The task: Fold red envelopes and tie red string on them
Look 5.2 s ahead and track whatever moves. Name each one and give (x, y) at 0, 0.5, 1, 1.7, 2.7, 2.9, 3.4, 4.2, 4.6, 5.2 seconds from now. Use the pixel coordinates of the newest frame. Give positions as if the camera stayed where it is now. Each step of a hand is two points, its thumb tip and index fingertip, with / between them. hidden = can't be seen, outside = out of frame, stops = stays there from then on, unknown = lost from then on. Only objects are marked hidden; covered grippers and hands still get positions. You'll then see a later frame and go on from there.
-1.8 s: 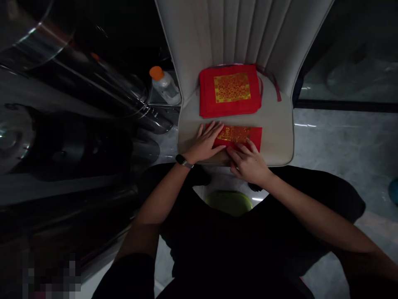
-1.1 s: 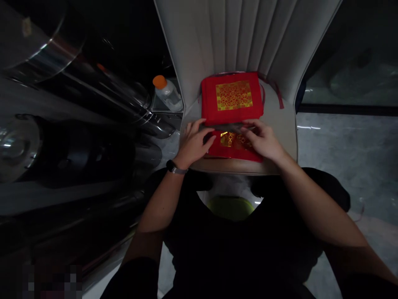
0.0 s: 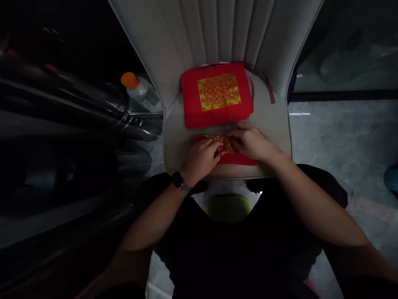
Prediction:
left hand: (222, 151)/(222, 146) (222, 156)/(219, 154) (219, 157)/(219, 156) (216, 160)/(227, 152) (216, 161)/(226, 154) (215, 162)/(225, 158) (215, 162)/(226, 156) (216, 162)/(224, 157) (223, 155)/(219, 156) (216, 161)/(224, 157)
right hand: (232, 140)/(225, 137) (237, 151)/(234, 151) (229, 148)/(230, 147) (230, 147)/(231, 145) (227, 149)/(231, 143) (227, 148)/(231, 143) (236, 151)/(229, 151) (235, 151)/(231, 150) (231, 148)/(231, 146) (229, 147)/(231, 144)

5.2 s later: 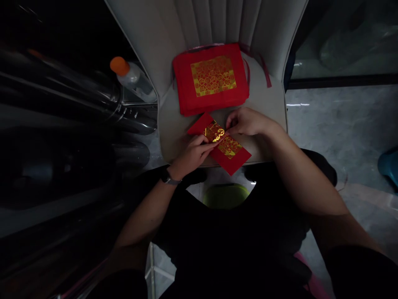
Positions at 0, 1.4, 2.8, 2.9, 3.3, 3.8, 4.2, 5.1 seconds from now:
folded red paper envelope with gold foil: (220, 143) (219, 142) (217, 131) (217, 134) stops
left hand: (211, 149)/(220, 144) (211, 151)/(215, 149) (203, 139)/(216, 135) (204, 144)/(218, 138) (207, 141)/(215, 135) (207, 140)/(213, 134) (215, 139)/(216, 139) (214, 137)/(214, 137)
right hand: (225, 134)/(227, 131) (226, 139)/(229, 137) (244, 121)/(240, 121) (248, 126)/(243, 126) (229, 134)/(233, 134) (223, 135)/(229, 133) (231, 132)/(233, 128) (230, 133)/(227, 135)

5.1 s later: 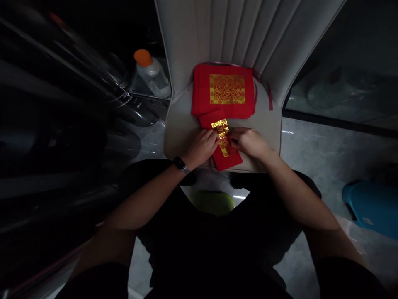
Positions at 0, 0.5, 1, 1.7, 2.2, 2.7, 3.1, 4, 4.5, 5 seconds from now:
thin red string: (224, 140) (223, 137) (227, 137) (231, 136) (231, 136) (231, 136) (231, 135) (221, 140) (218, 142) (218, 142)
left hand: (218, 140)/(218, 141) (218, 141)/(219, 141) (222, 140)/(221, 139) (226, 137)/(225, 138) (225, 136)/(226, 138) (224, 136)/(226, 138) (224, 136)/(226, 138) (209, 151)/(212, 145) (206, 144)/(204, 145) (210, 146)/(206, 143)
right hand: (232, 140)/(229, 141) (233, 137)/(229, 138) (238, 137)/(236, 138) (234, 136)/(230, 137) (234, 138)/(231, 136) (233, 135)/(230, 136) (233, 135)/(229, 136) (234, 144)/(229, 139) (228, 137)/(231, 134) (225, 137)/(223, 129)

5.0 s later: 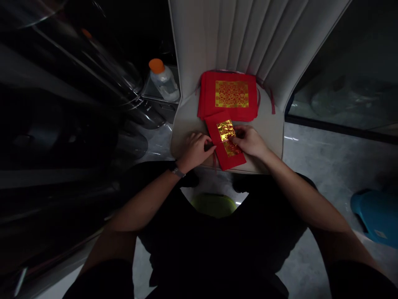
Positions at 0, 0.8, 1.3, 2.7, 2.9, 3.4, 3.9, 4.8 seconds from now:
folded red paper envelope with gold foil: (226, 141) (233, 138) (234, 144) (228, 144) (228, 143) stops
thin red string: (222, 144) (236, 137) (236, 144) (229, 142) (229, 141) (226, 139) (226, 138) hidden
left hand: (214, 147)/(210, 144) (237, 138)/(237, 133) (224, 139)/(226, 133) (227, 134)/(227, 135) (226, 134)/(226, 134) (225, 136)/(225, 130) (224, 134)/(226, 133) (231, 144)/(233, 137)
right hand: (229, 138)/(228, 132) (249, 124)/(255, 115) (251, 139)/(255, 133) (239, 143)/(242, 133) (240, 142)/(242, 133) (240, 142)/(242, 134) (240, 142)/(242, 134) (249, 132)/(251, 131)

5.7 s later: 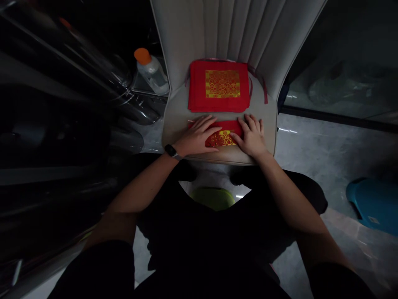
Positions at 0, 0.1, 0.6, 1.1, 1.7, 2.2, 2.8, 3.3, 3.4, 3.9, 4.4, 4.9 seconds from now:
left hand: (216, 150)/(221, 130) (210, 151)/(214, 130) (203, 149)/(206, 131) (218, 140)/(221, 131) (218, 140)/(222, 129) (222, 144)/(222, 129) (226, 144)/(224, 138) (217, 136)/(221, 128) (217, 136)/(223, 127) (215, 142)/(220, 122) (215, 141)/(224, 128) (218, 125)/(228, 117)
right hand: (231, 134)/(238, 118) (231, 135)/(236, 118) (230, 136)/(233, 120) (235, 126)/(235, 119) (230, 130)/(226, 122) (238, 130)/(236, 124) (235, 125)/(239, 132) (231, 135)/(232, 129) (233, 132)/(236, 128) (229, 142)/(222, 138) (231, 147)/(221, 142) (234, 132)/(233, 129)

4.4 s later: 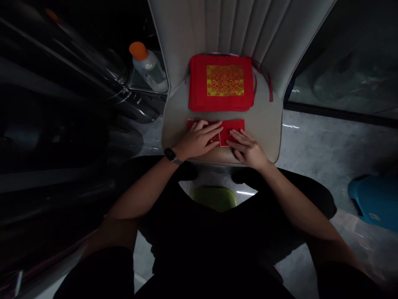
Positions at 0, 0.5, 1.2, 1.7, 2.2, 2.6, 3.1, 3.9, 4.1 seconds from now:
left hand: (217, 143)/(226, 128) (220, 125)/(231, 117) (231, 124)/(232, 123) (232, 127)/(234, 127) (224, 126)/(229, 129) (220, 129)/(230, 130) (221, 136)/(227, 129) (222, 142)/(231, 132) (224, 145)/(231, 131)
right hand: (234, 149)/(224, 143) (237, 133)/(236, 130) (240, 129)/(241, 128) (243, 134)/(239, 130) (235, 142)/(229, 138) (230, 147)/(224, 143) (229, 151)/(222, 146) (236, 152)/(230, 148) (237, 154)/(230, 147)

